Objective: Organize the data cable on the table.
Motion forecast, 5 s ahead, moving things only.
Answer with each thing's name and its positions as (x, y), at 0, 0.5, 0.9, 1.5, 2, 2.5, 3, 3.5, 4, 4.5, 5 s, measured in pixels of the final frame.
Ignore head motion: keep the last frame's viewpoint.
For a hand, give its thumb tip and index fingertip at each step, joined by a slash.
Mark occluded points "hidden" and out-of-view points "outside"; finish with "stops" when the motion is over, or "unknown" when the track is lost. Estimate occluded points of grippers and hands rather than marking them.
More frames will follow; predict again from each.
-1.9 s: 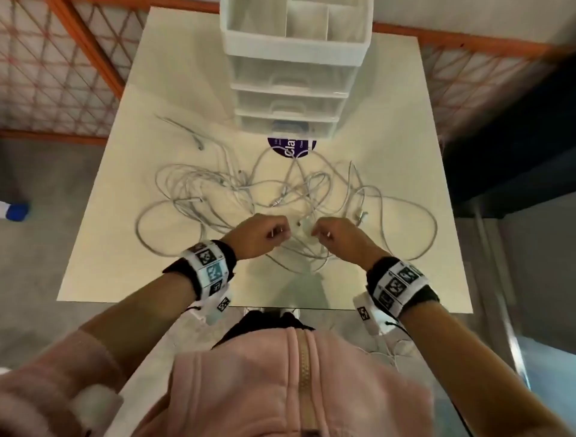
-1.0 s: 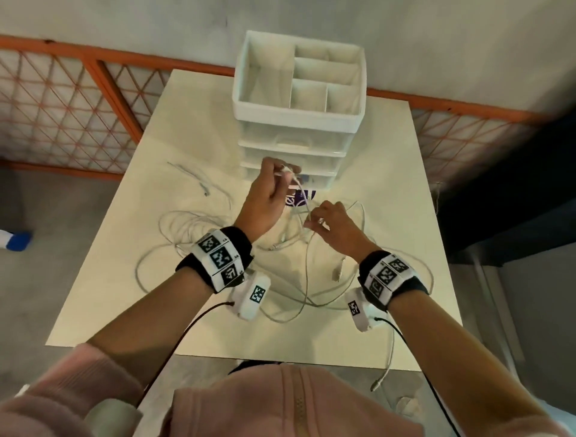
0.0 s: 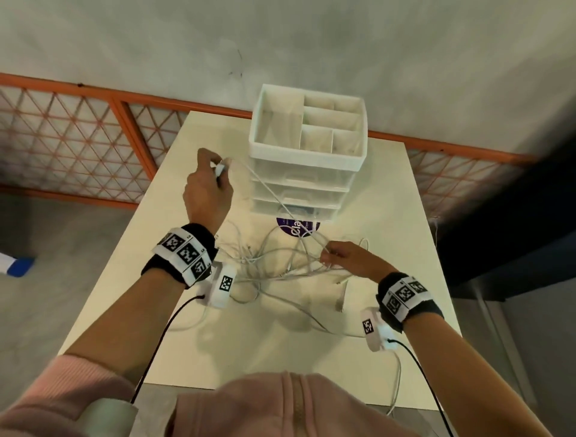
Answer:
bunch of white data cables: (284, 252) (293, 253) (293, 252) (302, 248) (300, 257) (295, 252) (297, 251) (303, 260) (301, 271) (309, 274) (297, 269)
left hand: (224, 163)/(215, 162) (287, 191)/(291, 172) (267, 163)/(271, 164) (245, 207)/(247, 204) (285, 185)/(284, 190) (250, 149)/(250, 154) (271, 149)/(271, 162) (281, 214)/(278, 228) (269, 299)/(270, 297) (303, 253)/(294, 242) (280, 176)/(287, 196)
right hand: (322, 260)/(325, 266) (314, 191)/(309, 198) (316, 242)/(324, 250) (365, 147)/(358, 161) (309, 210)/(314, 209) (343, 286)/(350, 285) (317, 238)/(318, 251) (350, 274)/(346, 280) (361, 305)/(339, 302) (334, 220)/(331, 218) (290, 237)/(289, 243)

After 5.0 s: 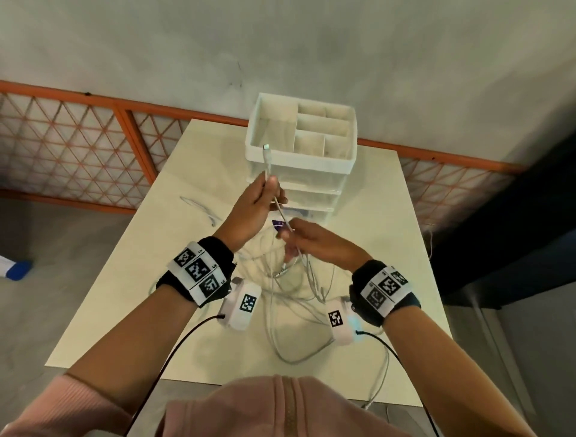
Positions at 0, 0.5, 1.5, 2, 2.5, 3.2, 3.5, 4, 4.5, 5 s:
bunch of white data cables: (288, 261) (283, 259) (288, 256) (293, 256) (291, 270) (275, 277) (277, 277) (280, 270) (279, 269) (280, 262)
left hand: (272, 174)/(279, 193) (281, 197)/(272, 196) (236, 177)/(220, 160) (278, 183)/(272, 197) (276, 277)/(261, 287) (256, 226)/(254, 238) (266, 196)/(273, 218) (289, 212)/(286, 235) (288, 200)/(286, 224) (250, 153)/(247, 183)
right hand: (282, 233)/(282, 239) (331, 240)/(329, 248) (351, 195)/(344, 195) (326, 186)/(325, 203) (338, 295)/(346, 297) (312, 222)/(311, 221) (278, 252)/(275, 243) (293, 197)/(287, 196) (298, 177)/(282, 190) (271, 259)/(279, 266)

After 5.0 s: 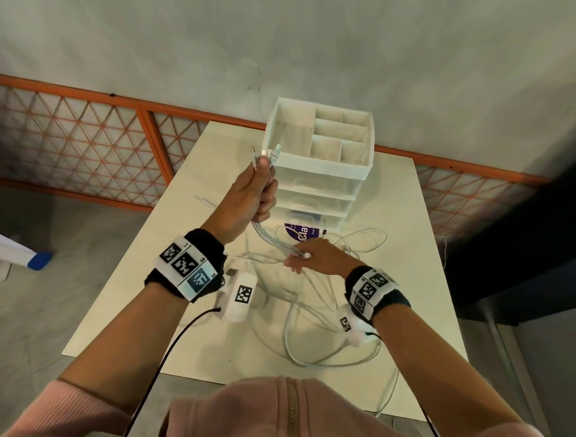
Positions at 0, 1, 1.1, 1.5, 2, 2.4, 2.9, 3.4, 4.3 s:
bunch of white data cables: (292, 266) (310, 255) (310, 254) (305, 256) (302, 247) (302, 243) (306, 244) (308, 240) (305, 237)
left hand: (268, 156)/(264, 186) (246, 180)/(242, 195) (242, 206)/(232, 216) (275, 197)/(265, 184) (267, 174)/(252, 193) (274, 156)/(258, 179) (305, 156)/(287, 177) (254, 185)/(248, 198) (293, 171)/(276, 192)
right hand: (283, 262)/(291, 269) (321, 234)/(325, 239) (324, 221)/(328, 230) (314, 226)/(323, 238) (342, 209)/(344, 225) (354, 244)/(333, 237) (301, 214)/(303, 208) (320, 204)/(335, 221) (329, 212)/(334, 244)

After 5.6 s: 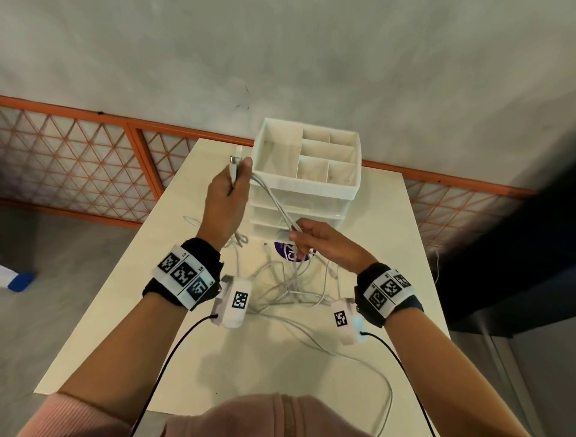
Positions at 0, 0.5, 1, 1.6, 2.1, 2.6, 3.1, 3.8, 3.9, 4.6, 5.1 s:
bunch of white data cables: (290, 248) (298, 250) (297, 268) (291, 237) (289, 231) (284, 237) (267, 302) (246, 317) (244, 320) (236, 317) (241, 313)
left hand: (250, 160)/(245, 191) (220, 184)/(227, 205) (290, 207)/(292, 226) (247, 180)/(244, 203) (235, 192)/(231, 209) (224, 198)/(217, 219) (236, 289)/(205, 289) (234, 324)/(213, 337) (233, 325)/(212, 338) (232, 318)/(216, 333) (226, 234)/(234, 258)
right hand: (288, 234)/(293, 243) (318, 238)/(321, 246) (292, 223)/(290, 229) (315, 241)/(313, 247) (311, 240)/(324, 244) (329, 211)/(325, 217) (304, 311)/(325, 338) (269, 312)/(260, 306) (278, 294)/(273, 294) (249, 299)/(240, 303) (253, 234)/(257, 231)

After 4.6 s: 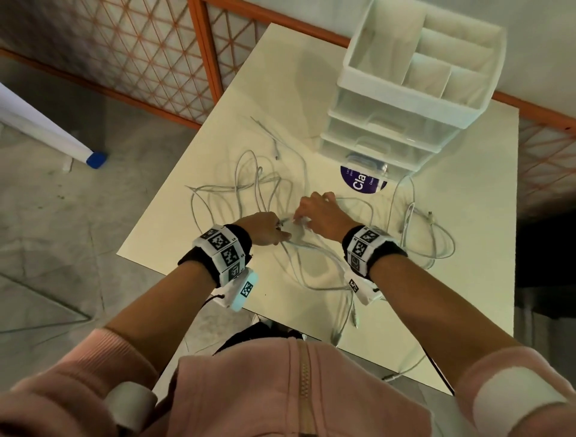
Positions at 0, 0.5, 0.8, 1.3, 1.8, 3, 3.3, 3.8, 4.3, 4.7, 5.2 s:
bunch of white data cables: (292, 234) (305, 232) (320, 234) (329, 230) (337, 226) (358, 218) (368, 209) (378, 197) (380, 195) (380, 215) (367, 195)
left hand: (290, 234)/(273, 244) (303, 143)/(307, 173) (318, 135)/(323, 157) (340, 91)/(331, 132) (359, 165)/(336, 174) (365, 159)/(364, 113) (361, 128)/(361, 136) (346, 60)/(338, 86) (305, 93)/(295, 106) (380, 147)/(392, 134) (347, 64)/(330, 103)
right hand: (307, 220)/(296, 222) (335, 149)/(342, 146) (321, 208)/(326, 195) (314, 208)/(324, 202) (359, 156)/(381, 154) (382, 140)/(387, 166) (386, 182)/(380, 159) (367, 213)/(371, 193) (374, 196)/(380, 210) (365, 178)/(383, 187) (397, 224)/(393, 215)

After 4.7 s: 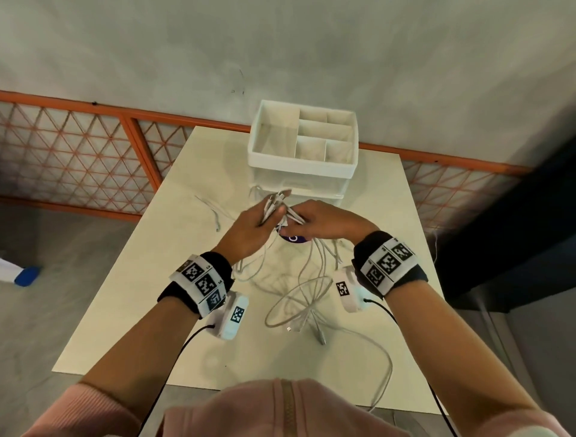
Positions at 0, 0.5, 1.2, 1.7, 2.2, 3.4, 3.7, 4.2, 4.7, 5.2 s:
bunch of white data cables: (301, 257) (281, 243) (248, 227) (266, 247) (274, 254) (275, 231) (284, 221) (299, 212) (305, 203) (309, 228)
left hand: (284, 205)/(291, 194) (238, 155)/(232, 183) (195, 136)/(199, 161) (260, 195)/(253, 202) (274, 204)/(259, 204) (239, 144)/(229, 171) (279, 220)/(273, 210) (268, 182)/(242, 196) (242, 157)/(234, 179) (261, 204)/(244, 188)
right hand: (281, 230)/(298, 234) (329, 262)/(323, 255) (360, 275)/(359, 277) (320, 277)/(303, 263) (301, 253)/(299, 248) (272, 240)/(281, 234) (282, 205)/(294, 204) (280, 202)/(302, 229) (321, 215)/(341, 230) (328, 213)/(338, 209)

